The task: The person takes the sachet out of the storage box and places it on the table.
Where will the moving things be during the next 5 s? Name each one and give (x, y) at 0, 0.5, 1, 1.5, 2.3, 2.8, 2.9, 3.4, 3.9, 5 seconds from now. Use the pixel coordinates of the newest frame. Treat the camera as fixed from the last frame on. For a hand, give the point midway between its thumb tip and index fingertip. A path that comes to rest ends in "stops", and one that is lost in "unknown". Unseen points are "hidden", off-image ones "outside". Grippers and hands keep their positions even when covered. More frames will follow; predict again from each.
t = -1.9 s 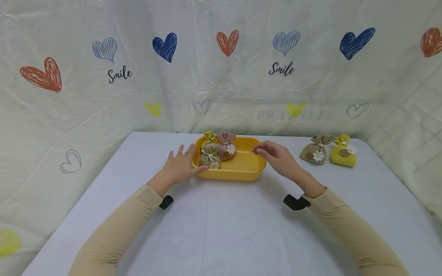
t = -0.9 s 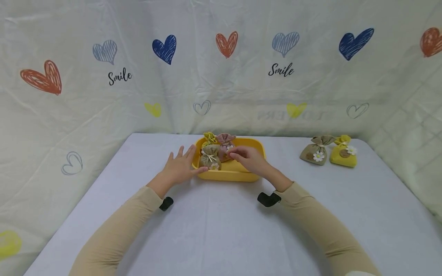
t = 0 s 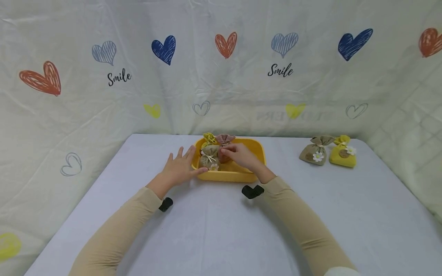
beige burlap sachet with white flower: (209, 158) (209, 158) (210, 157) (213, 156) (223, 152) (230, 151) (231, 151) (240, 152) (254, 149) (274, 150)
right hand: (226, 151) (222, 151) (221, 149) (222, 147) (232, 141) (241, 138) (242, 138) (254, 137) (267, 134) (291, 135)

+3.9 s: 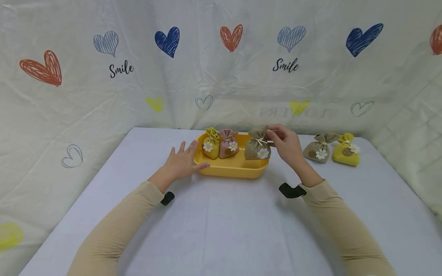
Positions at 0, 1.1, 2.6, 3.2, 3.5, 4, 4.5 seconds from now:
beige burlap sachet with white flower: (258, 146) (279, 147) (298, 159) (302, 164) stops
right hand: (271, 130) (295, 132) (316, 147) (320, 152) stops

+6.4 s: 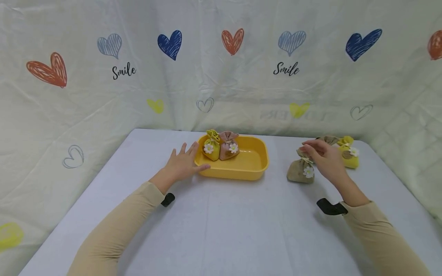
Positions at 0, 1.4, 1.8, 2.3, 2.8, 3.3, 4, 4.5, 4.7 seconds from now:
right hand: (310, 145) (261, 142) (252, 142) (249, 139) (247, 137) (243, 136) (242, 136) (241, 131) (241, 129)

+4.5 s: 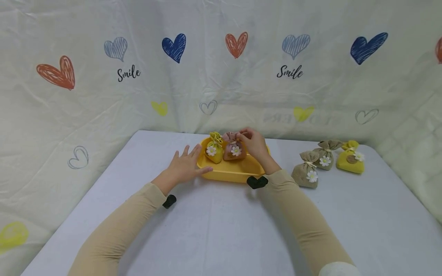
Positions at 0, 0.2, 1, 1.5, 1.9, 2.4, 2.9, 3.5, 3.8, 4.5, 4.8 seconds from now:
pink sachet with white flower: (233, 147) (235, 146) (239, 144) (249, 143) (259, 141) (271, 139) (287, 140) (305, 144) (315, 146) (336, 152) (340, 158)
right hand: (244, 134) (244, 132) (251, 129) (262, 128) (273, 125) (287, 123) (305, 124) (326, 128) (337, 130) (363, 137) (366, 142)

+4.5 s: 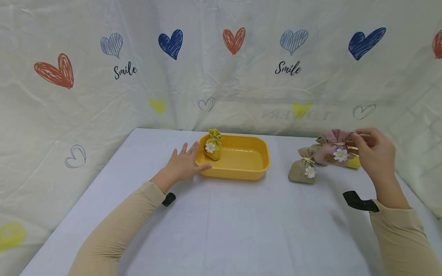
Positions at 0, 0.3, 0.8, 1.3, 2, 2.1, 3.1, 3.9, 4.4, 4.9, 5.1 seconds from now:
pink sachet with white flower: (333, 149) (337, 154) (341, 161) (343, 168) (344, 172) (344, 172) (341, 171) stops
right hand: (359, 134) (362, 139) (361, 148) (363, 154) (361, 158) (361, 158) (368, 156) (363, 152) (344, 149) (318, 148) (308, 149)

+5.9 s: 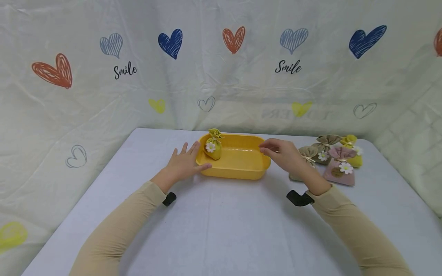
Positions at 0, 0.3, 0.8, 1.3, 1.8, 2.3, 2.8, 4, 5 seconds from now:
yellow sachet with white flower: (213, 145) (213, 145) (213, 145) (213, 145) (213, 145) (213, 145) (213, 146) (216, 146) (227, 146)
right hand: (266, 150) (254, 150) (239, 150) (232, 147) (229, 144) (227, 140) (226, 138) (229, 134) (240, 133)

